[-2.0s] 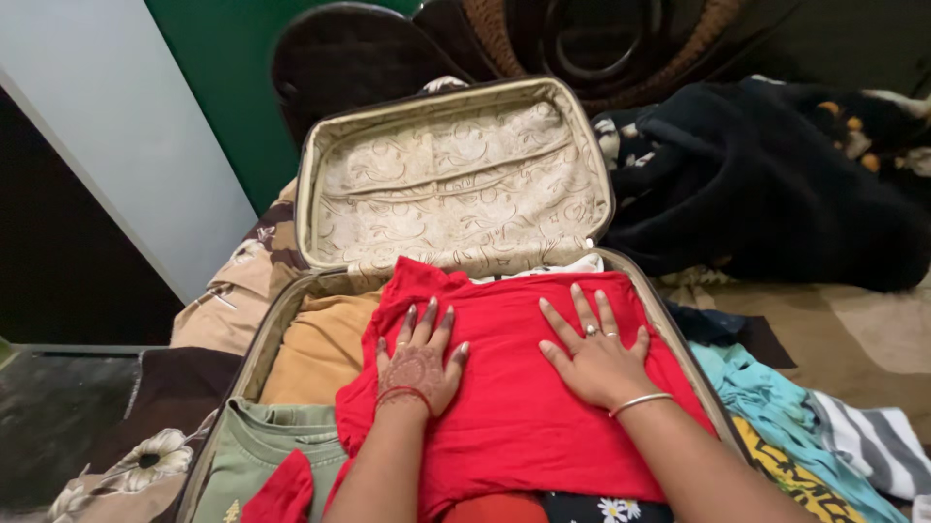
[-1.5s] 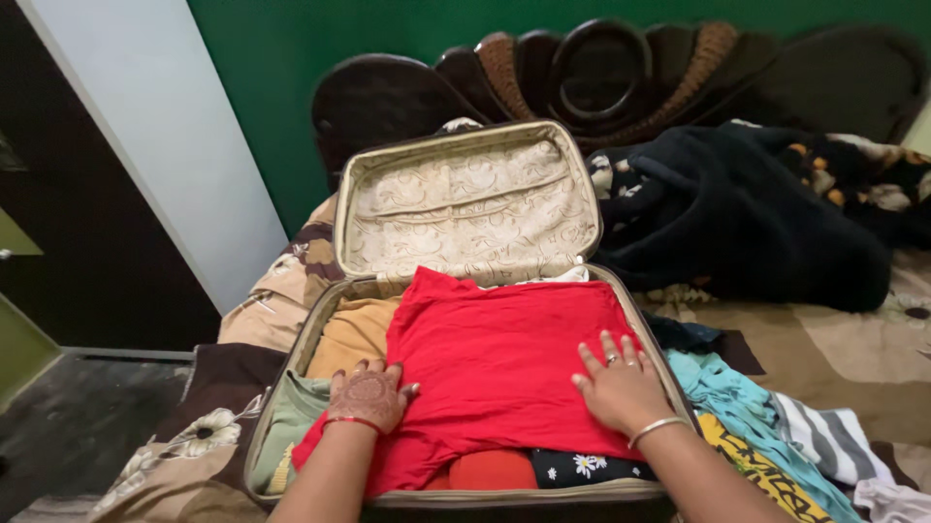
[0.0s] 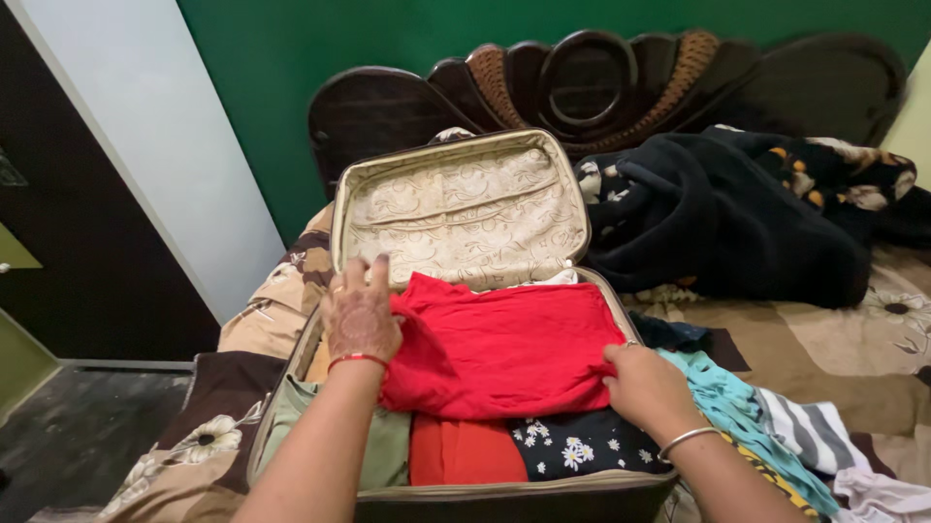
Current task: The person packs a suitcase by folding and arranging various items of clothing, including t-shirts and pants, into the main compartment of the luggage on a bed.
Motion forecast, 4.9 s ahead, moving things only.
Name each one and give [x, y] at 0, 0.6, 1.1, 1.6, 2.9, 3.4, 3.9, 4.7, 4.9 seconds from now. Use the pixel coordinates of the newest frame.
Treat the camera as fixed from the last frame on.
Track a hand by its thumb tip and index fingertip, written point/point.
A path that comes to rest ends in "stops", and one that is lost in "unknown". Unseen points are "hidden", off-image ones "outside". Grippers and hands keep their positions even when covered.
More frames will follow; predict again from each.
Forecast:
red t-shirt: [498, 352] [504, 345] [492, 359] [493, 360] [494, 369] [496, 368] [506, 369] [522, 369] [520, 368]
left hand: [393, 310]/[382, 267] [393, 368]/[382, 367] [347, 396]/[355, 380] [369, 415]/[363, 400] [382, 390]/[364, 372] [372, 383]/[386, 347] [416, 405]/[385, 352] [399, 398]/[374, 361] [402, 402]/[385, 369]
right hand: [609, 382]/[611, 368] [623, 341]/[624, 333] [611, 385]/[606, 365] [611, 390]/[606, 386] [621, 390]/[606, 358] [613, 380]/[608, 380] [544, 419]/[537, 380] [411, 351]/[405, 338] [405, 338]/[404, 323]

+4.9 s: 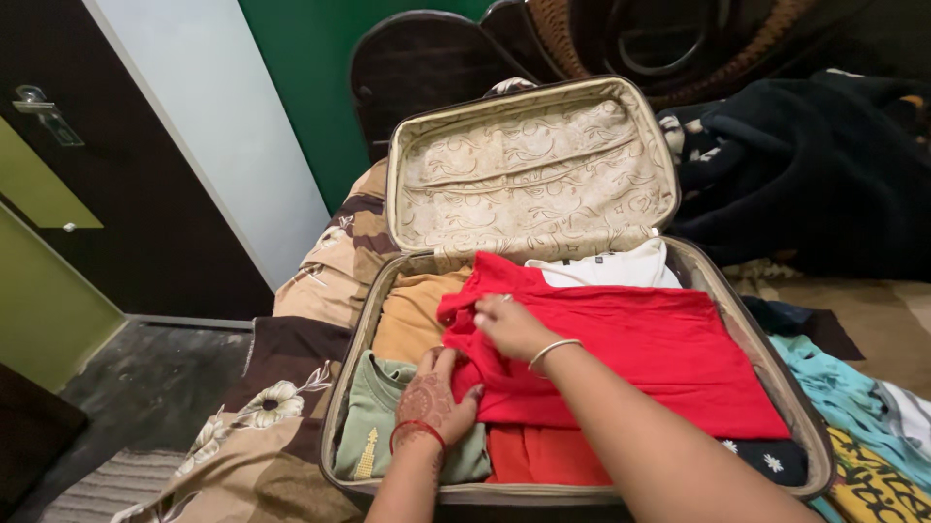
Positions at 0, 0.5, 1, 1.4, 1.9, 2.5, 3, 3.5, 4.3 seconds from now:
red t-shirt: [608, 357] [595, 364] [581, 368] [583, 365] [577, 357] [586, 355] [589, 357] [587, 336] [578, 365]
left hand: [480, 389]/[460, 352] [481, 395]/[463, 356] [479, 396]/[467, 343] [478, 399]/[503, 369] [451, 394]/[446, 362] [484, 388]/[483, 367] [541, 415]/[528, 358] [554, 390]/[540, 338] [489, 301]/[469, 297]
right hand: [474, 317]/[472, 300] [549, 308]/[566, 290] [518, 276]/[516, 269] [499, 284]/[489, 285] [649, 400]/[609, 400] [624, 376]/[598, 372] [614, 393]/[622, 367] [591, 401]/[589, 351] [671, 320]/[658, 313]

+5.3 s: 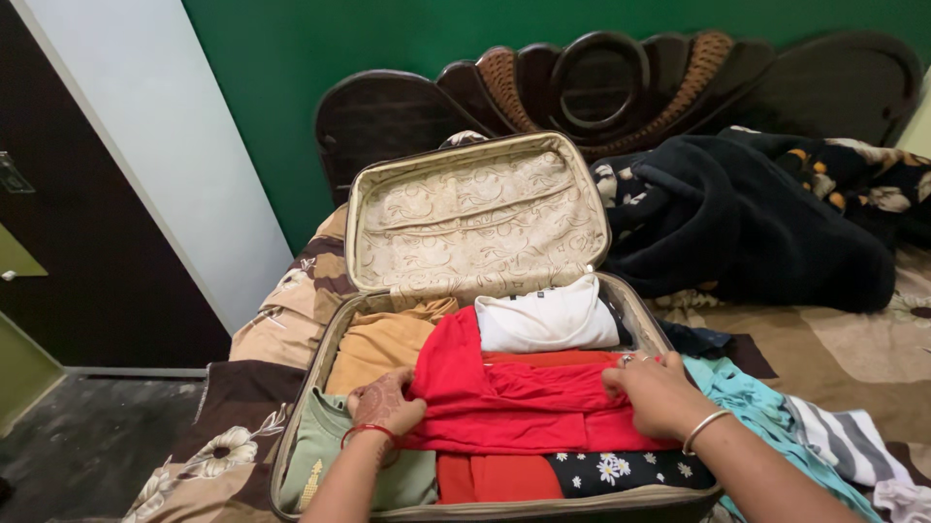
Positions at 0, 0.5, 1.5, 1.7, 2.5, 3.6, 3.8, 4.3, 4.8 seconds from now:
red t-shirt: [532, 401] [532, 402] [522, 401] [511, 404] [514, 403] [522, 401] [523, 401] [521, 401] [503, 398]
left hand: [419, 403]/[414, 373] [408, 371]/[410, 351] [446, 371]/[457, 361] [461, 405]/[488, 393] [436, 385]/[441, 369] [458, 374]/[448, 368] [458, 382]/[442, 373] [424, 369]/[410, 370] [403, 352]/[396, 359]
right hand: [645, 404]/[615, 401] [617, 361]/[613, 364] [527, 394]/[523, 350] [524, 391]/[482, 352] [534, 331]/[515, 325] [583, 375]/[596, 365] [588, 379]/[605, 367] [610, 360]/[609, 364] [553, 372]/[554, 364]

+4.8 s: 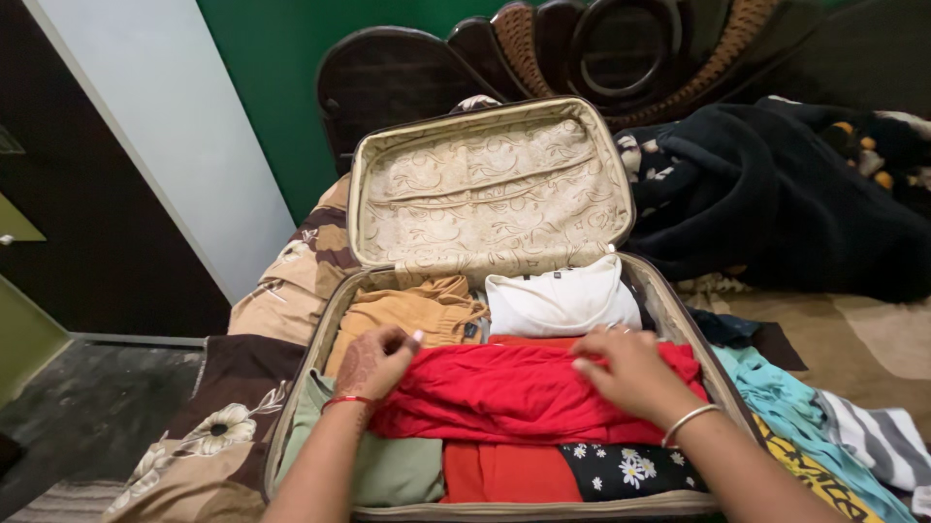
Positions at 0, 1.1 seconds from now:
left hand: [416, 339]/[409, 346] [461, 341]/[468, 332]
right hand: [579, 366]/[580, 357] [592, 364]/[598, 342]

